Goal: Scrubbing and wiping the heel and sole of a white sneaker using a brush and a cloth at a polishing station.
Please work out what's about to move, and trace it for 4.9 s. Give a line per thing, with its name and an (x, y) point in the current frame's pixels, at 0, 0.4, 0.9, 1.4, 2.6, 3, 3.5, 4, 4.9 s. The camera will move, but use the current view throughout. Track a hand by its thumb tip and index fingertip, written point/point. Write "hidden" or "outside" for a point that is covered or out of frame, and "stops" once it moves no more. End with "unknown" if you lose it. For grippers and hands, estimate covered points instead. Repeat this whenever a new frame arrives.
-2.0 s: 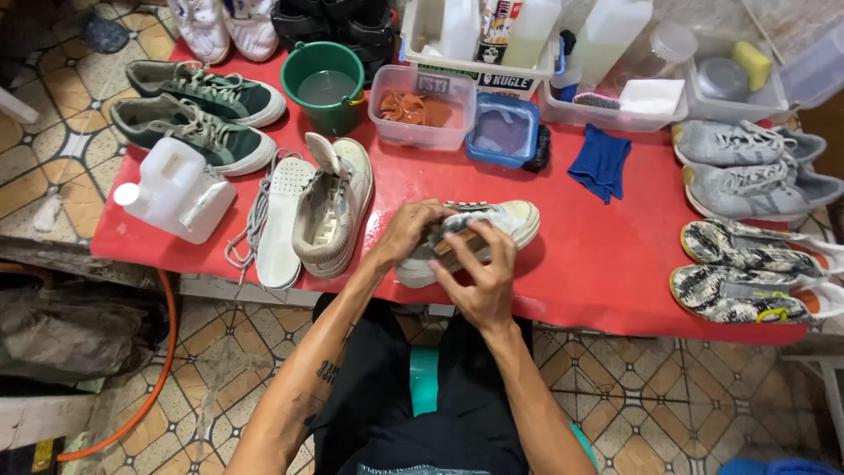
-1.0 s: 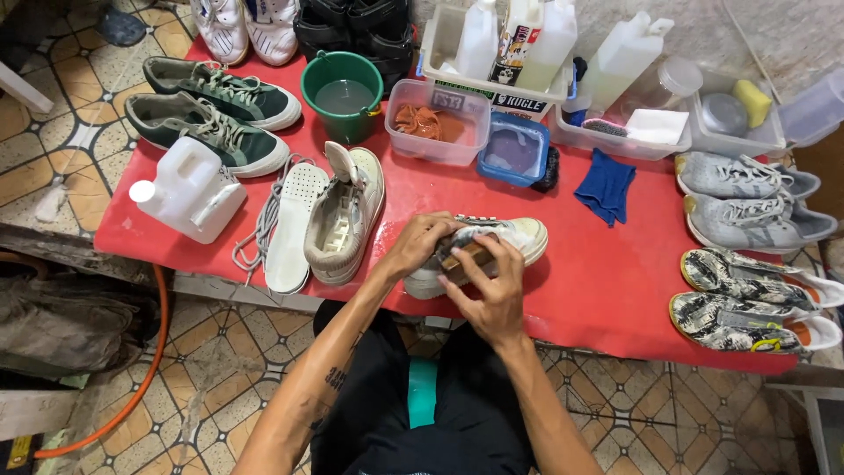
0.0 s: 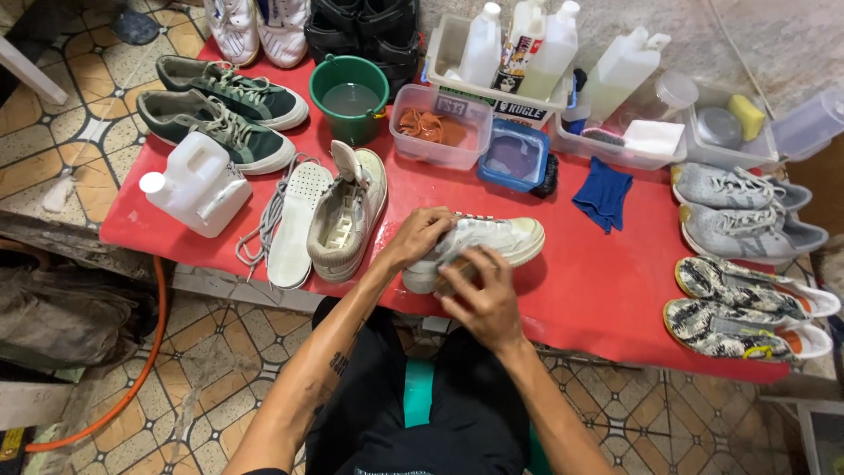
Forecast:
wooden scrub brush: (463, 273) (501, 255) (480, 271) (468, 268) (490, 258) (468, 273) (456, 281) (456, 269) (495, 255)
left hand: (453, 222)/(452, 239) (449, 220)/(457, 229) (454, 223)/(465, 229) (466, 223)/(476, 218) (444, 222)/(456, 220) (452, 227)/(463, 223) stops
right hand: (441, 294)/(443, 270) (474, 266)/(491, 245) (457, 278)/(465, 260) (441, 284)/(459, 260) (456, 273)/(482, 245) (447, 297)/(460, 268) (437, 301)/(448, 272) (434, 296)/(443, 268) (468, 263)/(490, 240)

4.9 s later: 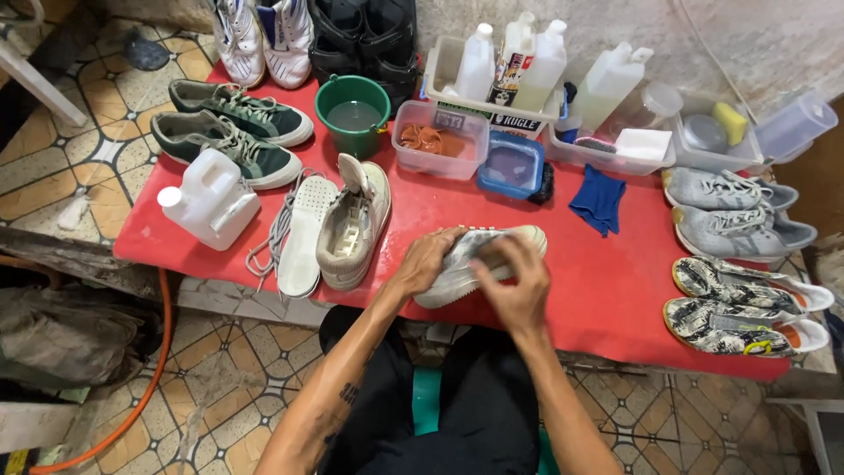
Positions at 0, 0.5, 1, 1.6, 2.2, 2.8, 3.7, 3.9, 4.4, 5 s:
wooden scrub brush: (498, 256) (493, 263) (476, 264) (498, 256) (477, 261) (475, 269) (512, 261) (486, 271) (484, 279) (495, 274)
right hand: (473, 265)/(493, 242) (469, 272)/(483, 256) (455, 280)/(469, 257) (474, 262)/(498, 240) (450, 276)/(468, 250) (451, 291)/(466, 261) (490, 275)/(510, 252) (466, 292)/(477, 266) (465, 299)/(474, 274) (480, 285)/(493, 268)

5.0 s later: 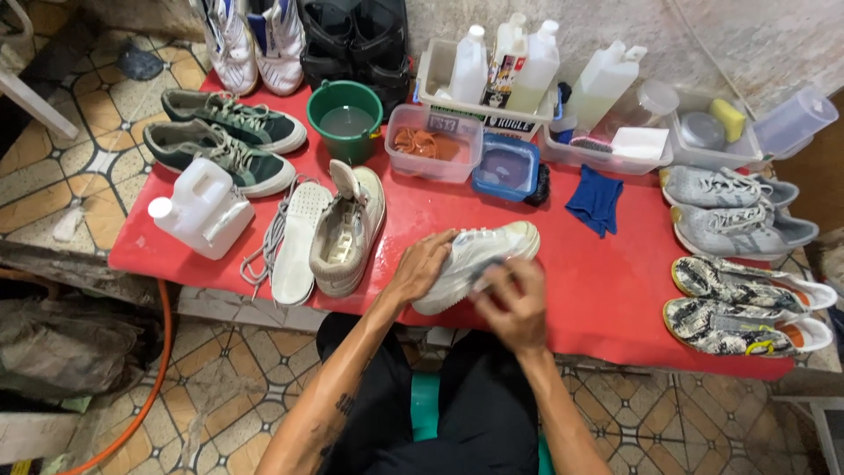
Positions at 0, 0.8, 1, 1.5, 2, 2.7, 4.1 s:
wooden scrub brush: (491, 278) (475, 286) (455, 292) (450, 294) (464, 288) (493, 267) (485, 273)
right hand: (475, 289)/(488, 272) (461, 296)/(471, 280) (440, 318)/(443, 298) (433, 318)/(436, 296) (446, 302)/(450, 286) (472, 281)/(490, 257) (466, 281)/(476, 260)

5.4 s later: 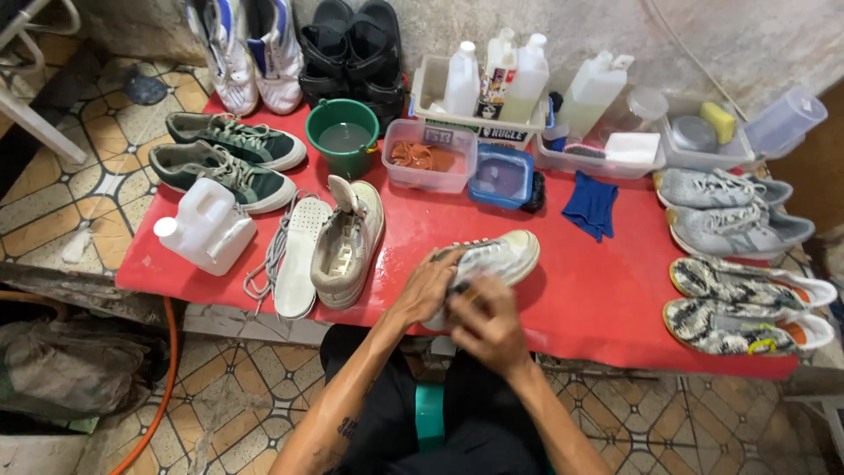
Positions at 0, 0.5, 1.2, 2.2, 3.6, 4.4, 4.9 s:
wooden scrub brush: (464, 301) (491, 294) (507, 287) (484, 291) (474, 278) (483, 278) (508, 270)
left hand: (453, 267)/(475, 252) (468, 269)/(477, 260) (455, 274)/(459, 268) (449, 257)/(452, 258) (449, 265)/(460, 259) (443, 273)/(465, 268) (444, 275)/(465, 272)
right hand: (448, 322)/(449, 299) (471, 317)/(478, 290) (487, 298)/(521, 275) (462, 310)/(489, 282) (448, 301)/(479, 267) (468, 301)/(491, 265) (486, 286)/(513, 257)

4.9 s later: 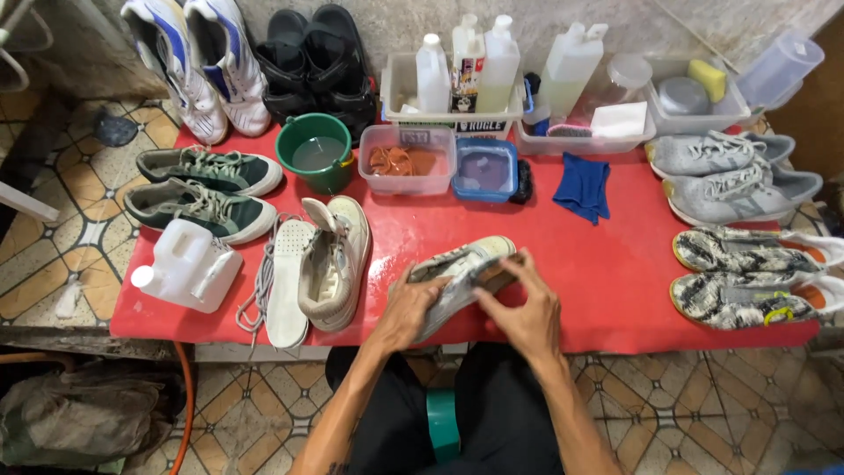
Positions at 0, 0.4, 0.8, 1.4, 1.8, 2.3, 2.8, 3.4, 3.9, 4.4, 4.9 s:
wooden scrub brush: (496, 274) (466, 294) (482, 278) (480, 278) (445, 308) (464, 282) (481, 281) (492, 282) (495, 278) (492, 279) (453, 303)
left hand: (431, 287)/(455, 279) (430, 284)/(457, 278) (426, 286)/(437, 299) (414, 277)/(447, 270) (415, 280)/(451, 266) (418, 277)/(453, 277) (413, 276)/(448, 270) (425, 284)/(462, 278) (426, 284)/(428, 306) (413, 274)/(454, 269) (411, 269)/(443, 271)
right hand: (475, 294)/(500, 260) (453, 321)/(472, 277) (460, 300)/(483, 264) (462, 302)/(483, 263) (449, 338)/(442, 299) (448, 312)/(466, 269) (463, 300)/(487, 265) (472, 297)/(501, 268) (475, 295)/(504, 262) (471, 298)/(498, 264) (440, 330)/(452, 292)

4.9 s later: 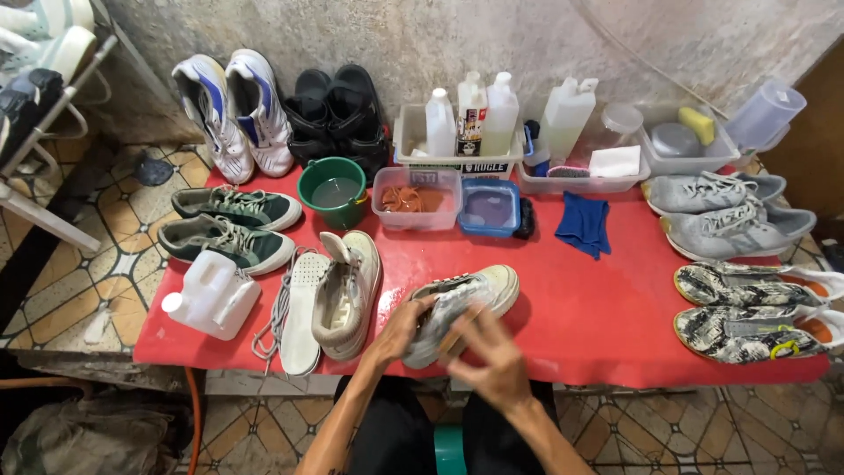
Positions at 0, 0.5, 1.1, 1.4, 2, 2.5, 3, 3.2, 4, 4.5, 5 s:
wooden scrub brush: (459, 331) (437, 343) (463, 320) (479, 305) (498, 295) (472, 317) (436, 345) (439, 343) (446, 330) (463, 312) (469, 310)
left hand: (419, 298)/(450, 301) (417, 293)/(446, 296) (420, 293)/(440, 287) (417, 294)/(436, 291) (432, 297)/(437, 309) (421, 283)/(428, 308) (421, 291)/(441, 302) (423, 284)/(437, 308) (427, 288)/(428, 309) (436, 295)/(449, 298) (435, 295)/(447, 299)
right hand: (447, 357)/(458, 320) (427, 367)/(434, 339) (447, 334)/(463, 306) (461, 324)/(482, 295) (476, 313)/(500, 284) (453, 335)/(469, 305) (432, 370)/(433, 337) (429, 363)/(435, 332) (440, 352)/(439, 318) (443, 333)/(459, 303) (451, 334)/(469, 300)

